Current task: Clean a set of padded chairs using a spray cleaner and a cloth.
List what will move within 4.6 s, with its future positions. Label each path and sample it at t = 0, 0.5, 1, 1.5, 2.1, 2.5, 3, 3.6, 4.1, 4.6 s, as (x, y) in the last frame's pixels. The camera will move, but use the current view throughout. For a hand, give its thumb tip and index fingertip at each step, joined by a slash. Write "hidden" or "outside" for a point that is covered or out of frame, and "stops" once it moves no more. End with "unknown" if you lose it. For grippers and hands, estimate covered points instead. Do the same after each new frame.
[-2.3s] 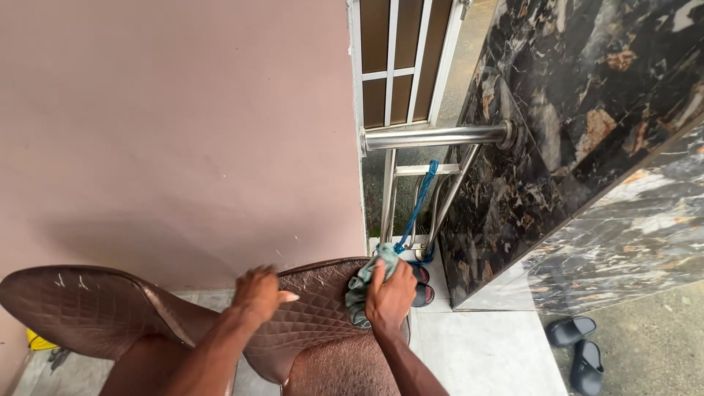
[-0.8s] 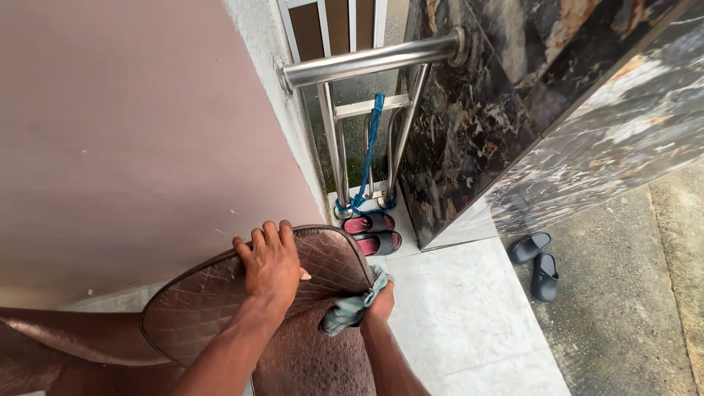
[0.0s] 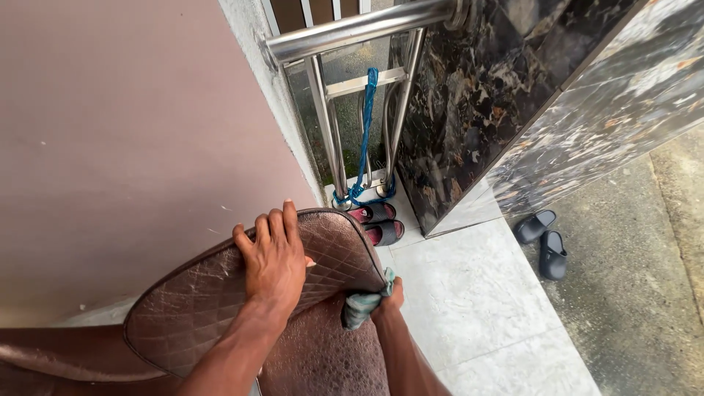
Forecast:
grey-green cloth: (366, 301) (353, 271) (309, 266) (255, 273) (236, 285) (156, 309) (179, 325) (94, 367) (149, 377) (222, 384)
left hand: (314, 262)/(284, 202) (286, 266)/(292, 207) (161, 331)/(121, 292) (169, 330)/(127, 291) (167, 340)/(111, 316) (168, 364)/(138, 340) (188, 367)/(149, 359) (178, 356)/(36, 395) (159, 344)/(86, 347) (201, 376)/(168, 377)
right hand: (397, 278)/(379, 274) (376, 257)/(354, 253) (322, 248)/(365, 231) (273, 261)/(270, 245) (213, 294)/(201, 270) (143, 340)/(108, 329) (156, 368)/(103, 359) (90, 379)/(86, 371) (96, 317)/(156, 297) (77, 325)/(143, 302)

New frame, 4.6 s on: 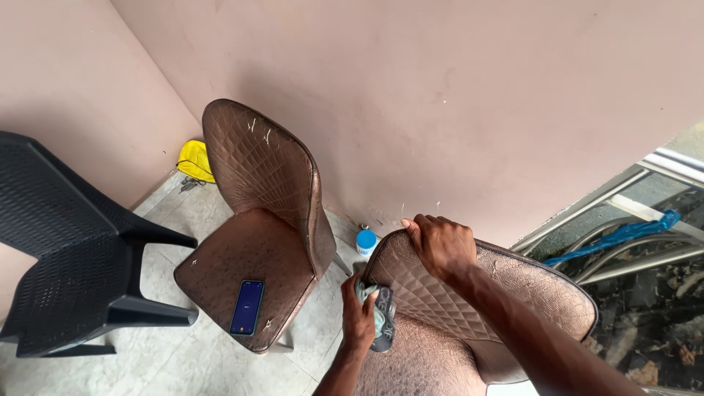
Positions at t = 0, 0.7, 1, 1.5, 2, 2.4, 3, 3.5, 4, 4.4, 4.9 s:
grey-green cloth: (378, 311) (370, 324) (374, 313) (365, 329) (376, 281) (390, 302) (421, 351) outside (453, 336) (460, 372) (503, 392)
left hand: (372, 294)/(357, 275) (372, 311)/(355, 291) (373, 298)/(359, 277) (362, 316)/(346, 300) (391, 279)/(369, 250) (406, 305)/(423, 285) (398, 320)/(404, 308) (391, 342)/(433, 367) (451, 322)/(451, 322) (447, 345)/(402, 339) (464, 359)/(435, 357)
right hand: (406, 222)/(420, 237) (404, 226)/(422, 239) (406, 224)/(424, 236) (400, 228)/(416, 239) (407, 227)/(421, 236) (405, 225)/(418, 230) (405, 226)/(422, 228) (411, 234)/(418, 223) (417, 233)/(422, 223) (420, 232)/(426, 223) (415, 228)/(424, 220)

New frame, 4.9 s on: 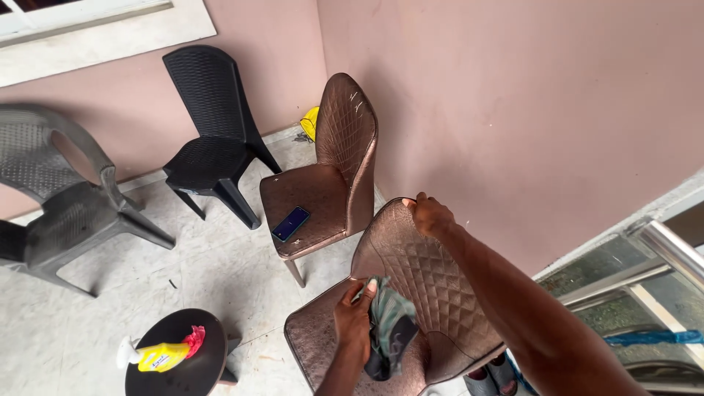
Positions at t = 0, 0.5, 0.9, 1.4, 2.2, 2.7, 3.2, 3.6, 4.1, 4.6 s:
grey-green cloth: (388, 328) (446, 278) (421, 266) (427, 271) (415, 259) (403, 279) (378, 243) (412, 286) (384, 247) (426, 269)
left hand: (375, 286)/(363, 283) (418, 251)/(418, 251) (416, 237)/(387, 241) (419, 245)/(399, 243) (413, 239)/(387, 239) (391, 257)/(374, 257) (372, 225)/(354, 223) (389, 262)/(377, 266) (371, 230)/(353, 232) (424, 252)/(405, 242)
right hand: (406, 200)/(420, 203) (416, 217)/(418, 200) (424, 209)/(422, 207) (424, 211)/(424, 199) (419, 229)/(402, 208) (421, 228)/(403, 208) stops

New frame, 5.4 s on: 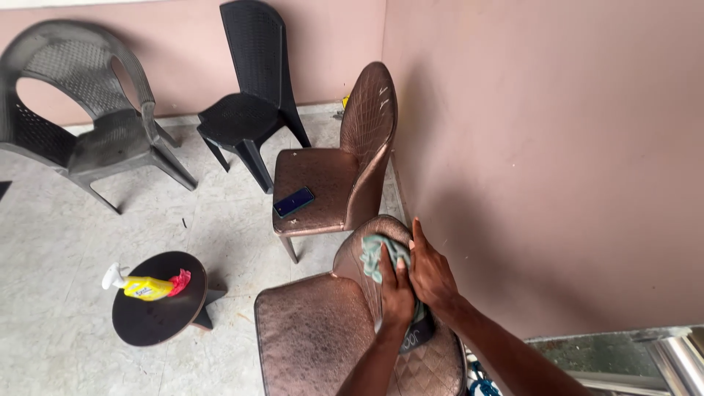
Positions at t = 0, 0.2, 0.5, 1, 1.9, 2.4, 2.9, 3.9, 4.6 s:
grey-green cloth: (394, 277) (377, 249) (374, 270) (386, 267) (399, 308) (405, 340) (404, 306) (401, 316) (385, 263)
left hand: (396, 261)/(381, 246) (388, 234)/(373, 219) (376, 254)/(360, 249) (401, 261)/(375, 238) (403, 288)/(392, 273) (405, 298)/(400, 279) (397, 282)/(388, 264) (387, 293)/(388, 281) (393, 256)/(382, 228)
right hand: (410, 243)/(410, 206) (412, 242)/(415, 209) (411, 245)/(415, 218) (413, 246)/(419, 224) (411, 249)/(418, 232) (417, 249)/(423, 228) (416, 249)/(421, 231) stops

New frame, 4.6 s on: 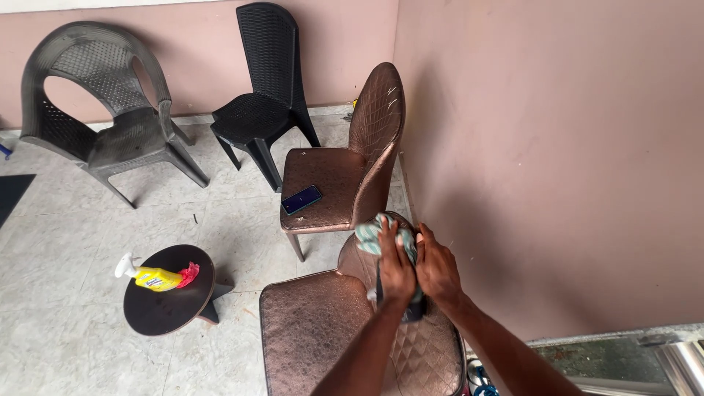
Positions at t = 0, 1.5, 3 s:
grey-green cloth: (389, 253) (405, 304) (385, 335)
left hand: (398, 246)/(387, 219) (414, 293)/(397, 270) (316, 359)/(311, 347)
right hand: (422, 239)/(425, 227) (407, 243)/(425, 220) (372, 344)/(367, 316)

